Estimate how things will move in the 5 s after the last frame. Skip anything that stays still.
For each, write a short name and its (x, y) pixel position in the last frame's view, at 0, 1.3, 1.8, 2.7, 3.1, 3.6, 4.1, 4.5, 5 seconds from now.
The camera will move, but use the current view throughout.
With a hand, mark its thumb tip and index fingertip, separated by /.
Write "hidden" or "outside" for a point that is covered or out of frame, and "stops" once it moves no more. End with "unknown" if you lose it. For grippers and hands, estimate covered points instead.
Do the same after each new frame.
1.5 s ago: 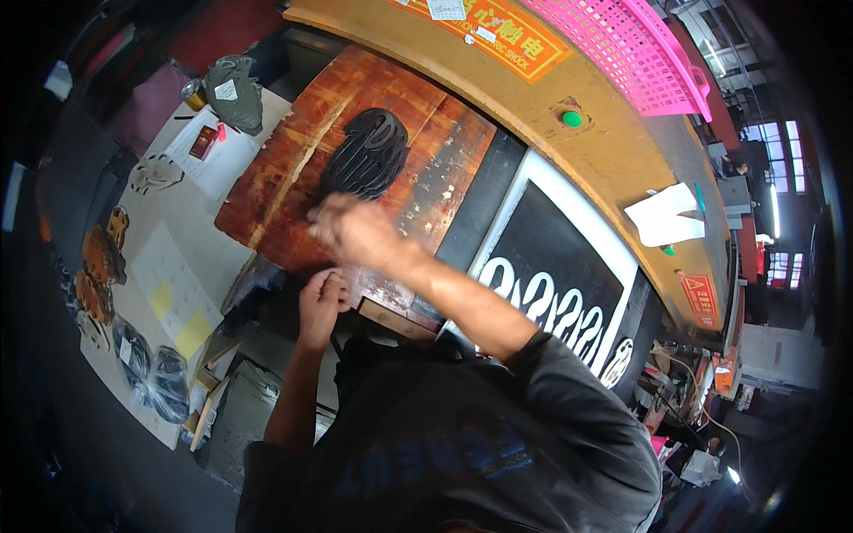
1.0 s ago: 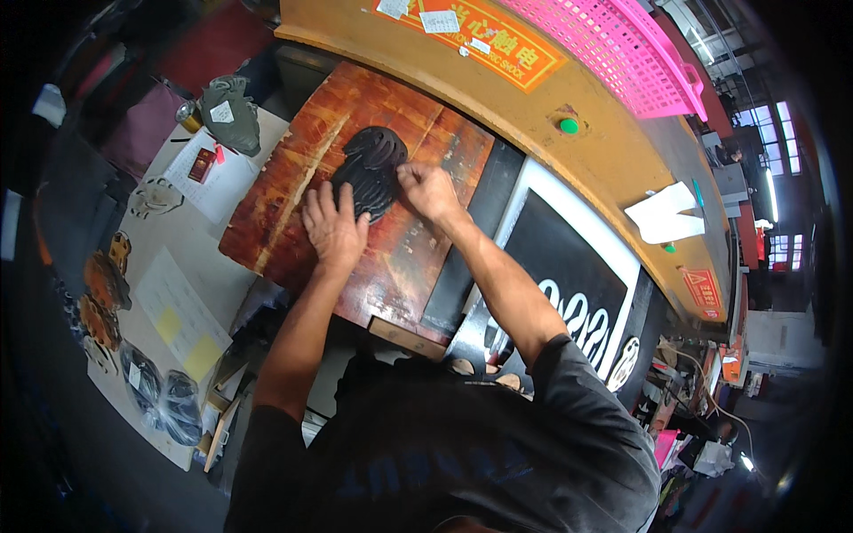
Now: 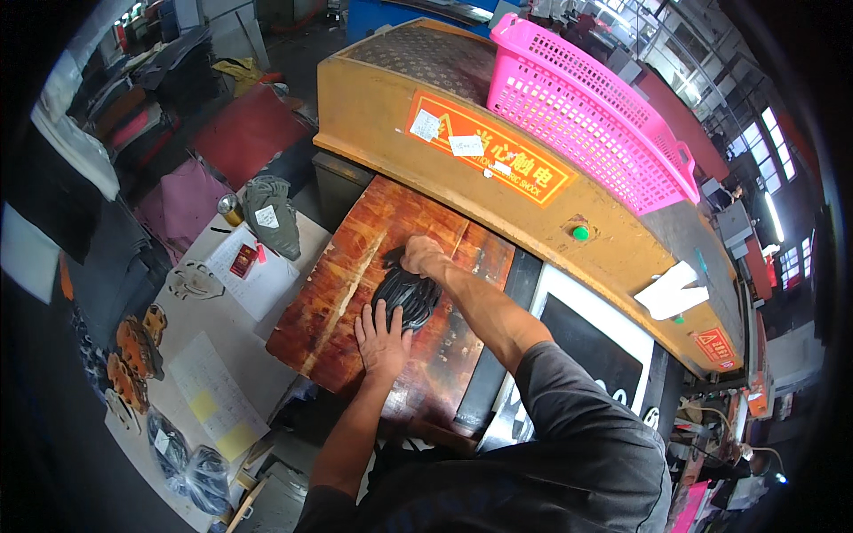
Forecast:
white shoe-shaped cutting die: (650, 420) (650, 420) (650, 420) (688, 433) (649, 461) (645, 461) (645, 458) (659, 458) (669, 438)
black sheet with cutouts: (586, 360) (586, 360) (586, 373) (568, 359) stops
left hand: (409, 332)/(398, 308) (410, 327)/(409, 300) (474, 378)/(468, 375) (462, 368)/(454, 358) (462, 370)/(462, 359) (453, 365)/(454, 355) (455, 363)/(451, 353) (450, 361)/(449, 352) (478, 364)/(480, 356)
right hand: (406, 260)/(413, 264) (486, 449)/(477, 444) (625, 429)/(633, 426) (699, 432)/(688, 424) (656, 472)/(656, 451) (653, 475)/(649, 455) (647, 469)/(653, 452) (666, 468)/(665, 448) (679, 443)/(675, 427)

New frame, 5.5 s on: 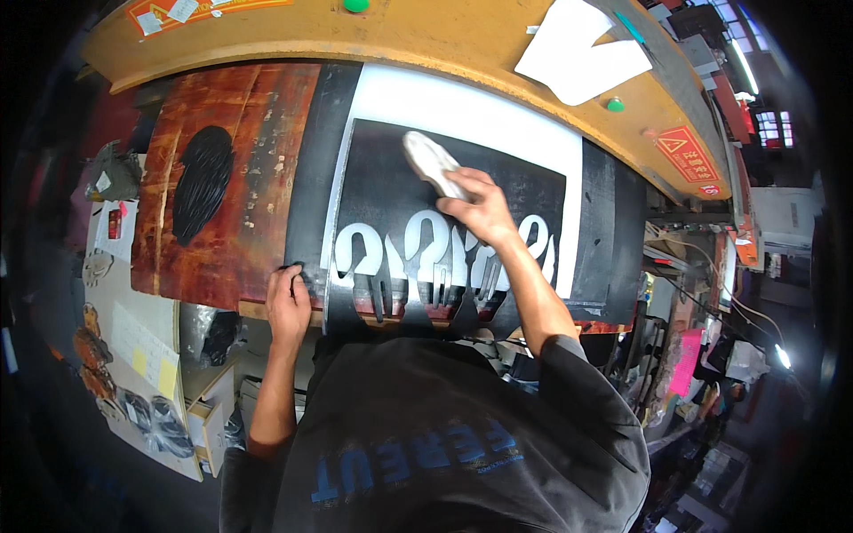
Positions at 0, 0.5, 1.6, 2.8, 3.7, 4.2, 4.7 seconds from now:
white shoe-shaped cutting die: (435, 165) (391, 158) (414, 161) (398, 154) (381, 156) stops
black sheet with cutouts: (446, 227) (446, 227) (446, 227) (446, 227) (446, 227) (442, 184) (415, 187)
white cutting board: (467, 109) (467, 109) (467, 109) (467, 109) (467, 109) (560, 199) (560, 209)
red-brown wooden sliding table: (260, 187) (260, 187) (260, 187) (260, 187) (260, 187) (238, 200) (205, 196)
left hand: (297, 279)/(297, 268) (307, 284)/(309, 272) (368, 216)/(355, 172) (372, 224)/(342, 182) (325, 252)/(302, 218) (310, 241)/(301, 222) (319, 196)/(315, 183)
right hand: (443, 207)/(447, 176) (434, 201)/(406, 168) (452, 198)/(458, 157) (452, 179)/(451, 136) (479, 168)/(484, 149) (536, 216)/(543, 205) (502, 219)/(507, 206)

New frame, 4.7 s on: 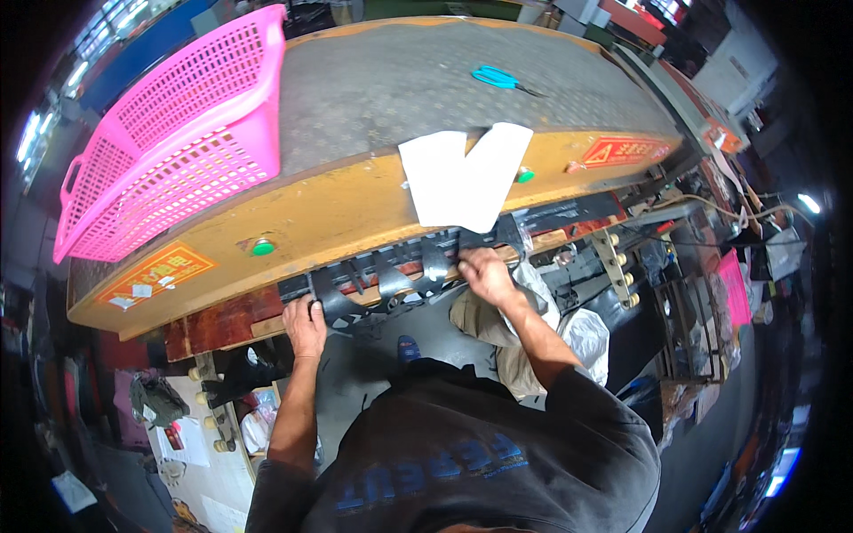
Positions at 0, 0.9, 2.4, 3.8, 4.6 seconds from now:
white shoe-shaped cutting die: (342, 251) (342, 251) (474, 302) hidden hidden
black sheet with cutouts: (393, 270) (410, 289) (440, 361) (410, 301) (419, 318)
white cutting board: (516, 224) (516, 240) (415, 259) (513, 249) (520, 266)
red-brown wooden sliding table: (227, 326) (257, 342) (276, 389) (251, 368) (268, 383)
left hand: (317, 305)/(311, 296) (330, 358)/(326, 352) (398, 410)/(395, 408) (388, 330)/(380, 336) (404, 373)/(398, 378)
right hand: (468, 258)/(467, 246) (460, 314)/(463, 304) (475, 337)/(432, 300) (480, 277)/(483, 258) (489, 346)/(489, 332)

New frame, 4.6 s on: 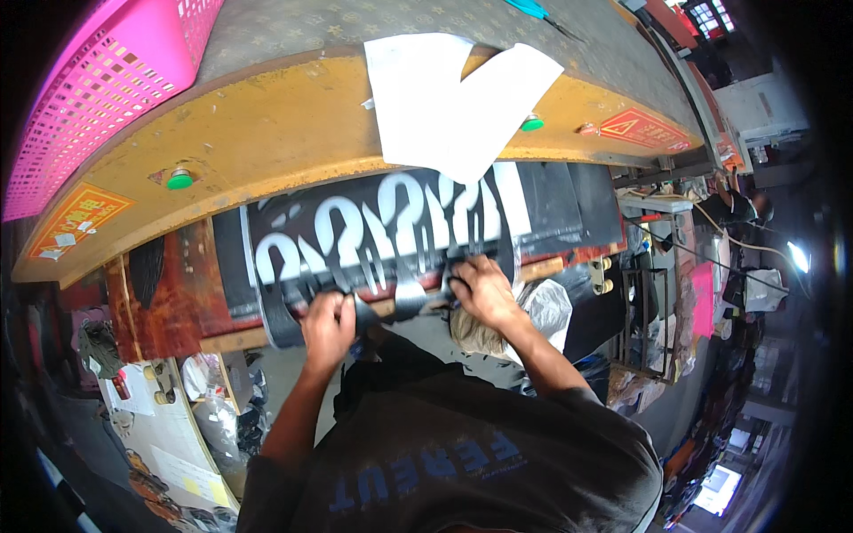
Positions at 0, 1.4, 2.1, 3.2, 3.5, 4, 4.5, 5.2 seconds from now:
white shoe-shaped cutting die: hidden (648, 325) (631, 325) (573, 298) stops
black sheet with cutouts: (380, 233) (403, 298) (403, 298) (403, 298) (403, 298) (403, 298) (403, 298) (390, 301)
white cutting board: (510, 197) (384, 173) stops
red-brown wooden sliding table: (187, 293) (206, 343) stops
left hand: (350, 297)/(343, 301) (373, 302)/(364, 314) (357, 293)/(345, 299) (370, 297)/(360, 306) (371, 296)/(360, 309) (365, 295)/(354, 304) (373, 290)/(363, 297) (474, 279)/(454, 242)
right hand: (457, 281)/(459, 265) (648, 322)/(687, 330) (628, 321)/(663, 330) (566, 251)/(567, 246) (585, 256)/(580, 249) (567, 253)/(564, 247) (579, 323)/(575, 317) (496, 244)/(484, 238)

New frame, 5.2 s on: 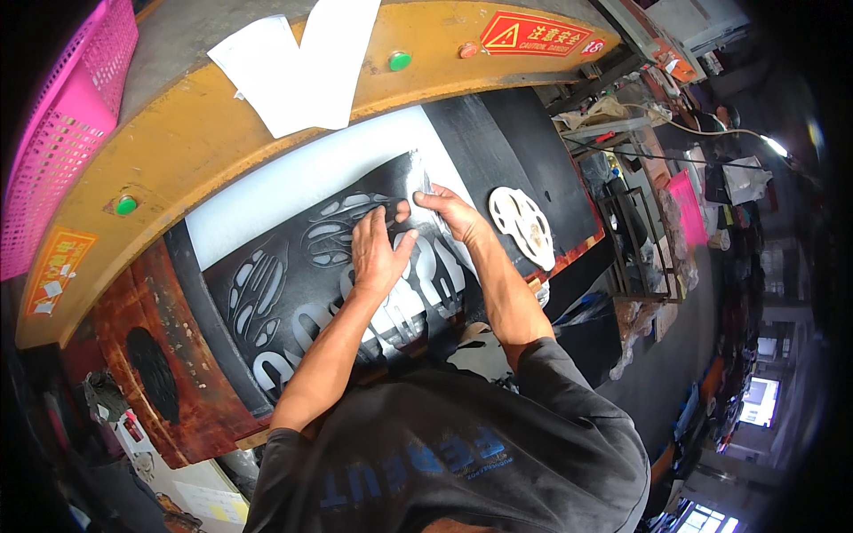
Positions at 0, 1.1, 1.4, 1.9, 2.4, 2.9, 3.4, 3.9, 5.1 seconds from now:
black slotted cut piece: (349, 221) (261, 231) (210, 288) (198, 343) (141, 386) (156, 358) stops
black slotted cut piece: (257, 288) (257, 288) (257, 288) (257, 288) (257, 288) (257, 288) (257, 288) (257, 288) (184, 405)
left hand: (409, 235)/(379, 207) (227, 253)/(233, 247) (187, 331)/(196, 311) (149, 386)/(165, 354) (102, 407)/(113, 390) (121, 385)/(113, 366) (221, 365)/(217, 355) (263, 304)/(252, 291) (165, 428)/(173, 416)
right hand: (416, 196)/(405, 194) (423, 182)/(432, 187) (425, 180)/(436, 180) (390, 216)/(388, 207) (352, 236)/(350, 227) (331, 261)/(328, 256) (327, 247)/(323, 239) (321, 211)/(321, 195) (294, 217)/(284, 205)

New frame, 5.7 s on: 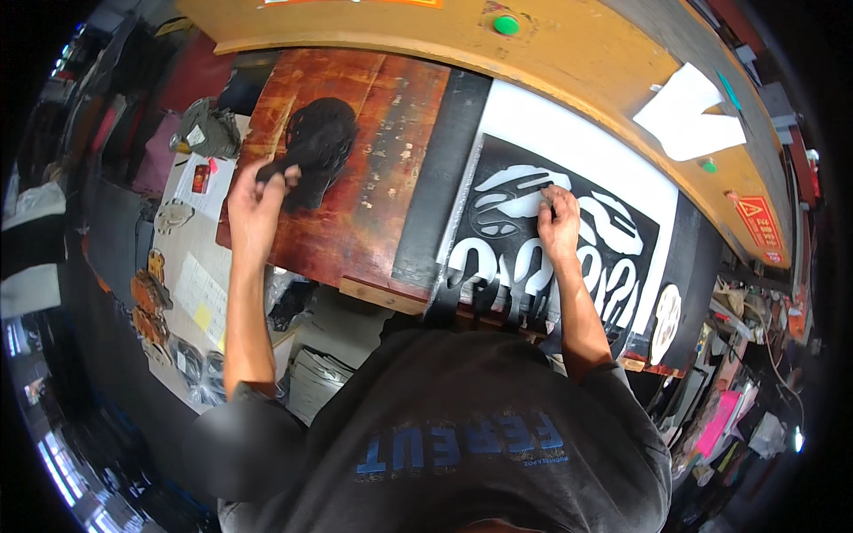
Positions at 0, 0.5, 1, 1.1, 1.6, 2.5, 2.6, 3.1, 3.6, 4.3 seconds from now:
black slotted cut piece: (307, 157) (318, 156) (322, 144) stops
small black looped piece: (496, 224) (496, 224) (496, 224) (496, 224) (509, 215) (591, 194) (566, 185) (402, 123) (305, 96) (313, 114)
left hand: (277, 178)/(283, 167) (306, 217)/(303, 186) (345, 192)/(336, 165) (408, 204)/(402, 183) (490, 214)/(479, 206) (495, 214)/(491, 215) (496, 208)/(494, 211) (391, 213)/(400, 218) (346, 180)/(309, 155) (355, 196)/(331, 157)
right hand: (546, 202)/(545, 189) (546, 204)/(542, 193) (539, 213)/(536, 207) (524, 225)/(524, 218) (506, 228)/(511, 214) (594, 206)/(592, 199) (572, 194)/(569, 186) (439, 124)/(426, 114) (357, 73)/(348, 75) (359, 116)/(331, 115)

